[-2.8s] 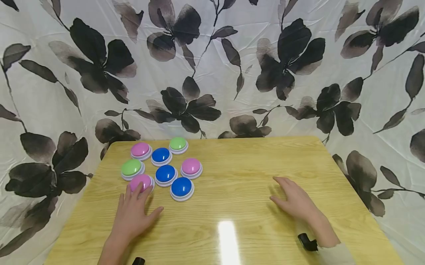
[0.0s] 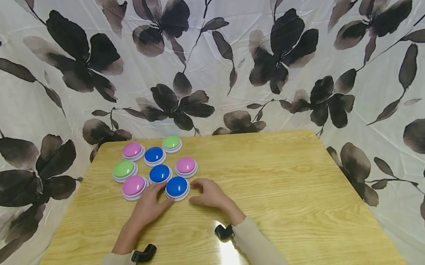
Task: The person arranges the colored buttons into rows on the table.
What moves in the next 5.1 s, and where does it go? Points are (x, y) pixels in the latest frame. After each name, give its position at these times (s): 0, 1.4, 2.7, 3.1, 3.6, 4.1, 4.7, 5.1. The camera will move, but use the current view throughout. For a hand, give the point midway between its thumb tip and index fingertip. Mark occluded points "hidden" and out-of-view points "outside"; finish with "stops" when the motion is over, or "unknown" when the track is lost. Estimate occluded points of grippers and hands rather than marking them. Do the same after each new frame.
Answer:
blue button with white base: (177, 188) (188, 188) (218, 169) (225, 165) (230, 159) stops
left hand: (166, 189) (177, 189) (208, 170) (214, 165) (219, 160) stops
right hand: (184, 191) (185, 188) (217, 170) (223, 165) (227, 160) stops

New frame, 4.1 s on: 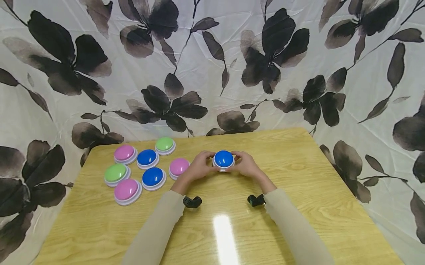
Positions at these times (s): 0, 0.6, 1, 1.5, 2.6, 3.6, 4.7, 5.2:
left hand: (213, 161) (212, 162) (213, 163) (212, 163) (185, 157) (170, 166) (174, 169) (178, 172)
right hand: (221, 161) (219, 162) (220, 163) (220, 163) (221, 158) (206, 173) (202, 177) (200, 174)

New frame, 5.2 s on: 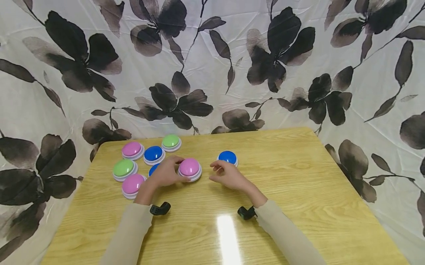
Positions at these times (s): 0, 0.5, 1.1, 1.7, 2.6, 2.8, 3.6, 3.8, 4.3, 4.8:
pink button with white base: (190, 169) (197, 177) (206, 180) (217, 178) (238, 161) (243, 157) (250, 154) (251, 154) (252, 156) (251, 158)
left hand: (183, 169) (191, 176) (199, 180) (211, 177) (231, 160) (234, 157) (241, 154) (242, 155) stops
right hand: (205, 171) (206, 173) (204, 179) (213, 178) (233, 161) (237, 158) (244, 153) (244, 154) (245, 155) (243, 158)

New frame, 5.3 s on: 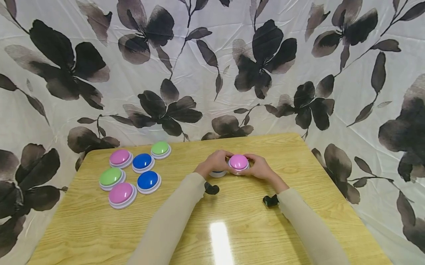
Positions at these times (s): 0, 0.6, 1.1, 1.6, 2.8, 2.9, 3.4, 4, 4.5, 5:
left hand: (231, 164) (230, 163) (230, 163) (218, 159) (191, 172) (189, 176) (168, 186) (142, 184) (138, 183) (139, 182)
right hand: (233, 163) (233, 164) (234, 164) (234, 164) (213, 160) (209, 163) (195, 174) (193, 179) (194, 186) (196, 187)

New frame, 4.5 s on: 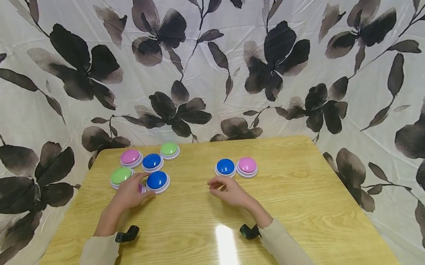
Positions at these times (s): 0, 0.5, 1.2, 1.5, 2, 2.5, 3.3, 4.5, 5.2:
blue button with white base: (157, 182) (157, 182) (157, 182) (158, 181) (158, 181) (161, 181) (184, 185) (212, 193) (219, 188)
left hand: (148, 182) (148, 182) (150, 180) (152, 179) (153, 179) (156, 179) (180, 184) (207, 192) (213, 187)
right hand: (203, 187) (205, 188) (204, 191) (204, 192) (203, 193) (202, 194) (201, 189) (208, 191) (212, 187)

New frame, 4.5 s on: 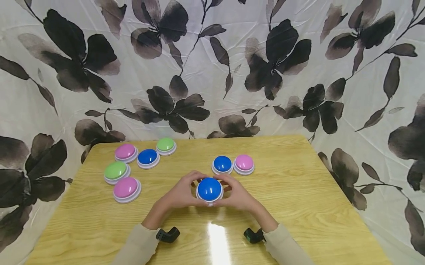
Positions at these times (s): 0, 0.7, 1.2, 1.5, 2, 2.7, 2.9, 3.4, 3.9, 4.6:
blue button with white base: (210, 191) (216, 185) (227, 175) (236, 170) (248, 165) (261, 159) (264, 159) (266, 160) (264, 163) (264, 164)
left hand: (204, 189) (210, 184) (219, 174) (229, 170) (240, 164) (252, 158) (254, 157) (257, 158) (254, 161) (255, 162)
right hand: (206, 188) (209, 184) (219, 175) (229, 170) (241, 163) (254, 159) (257, 158) (259, 159) (257, 161) (258, 163)

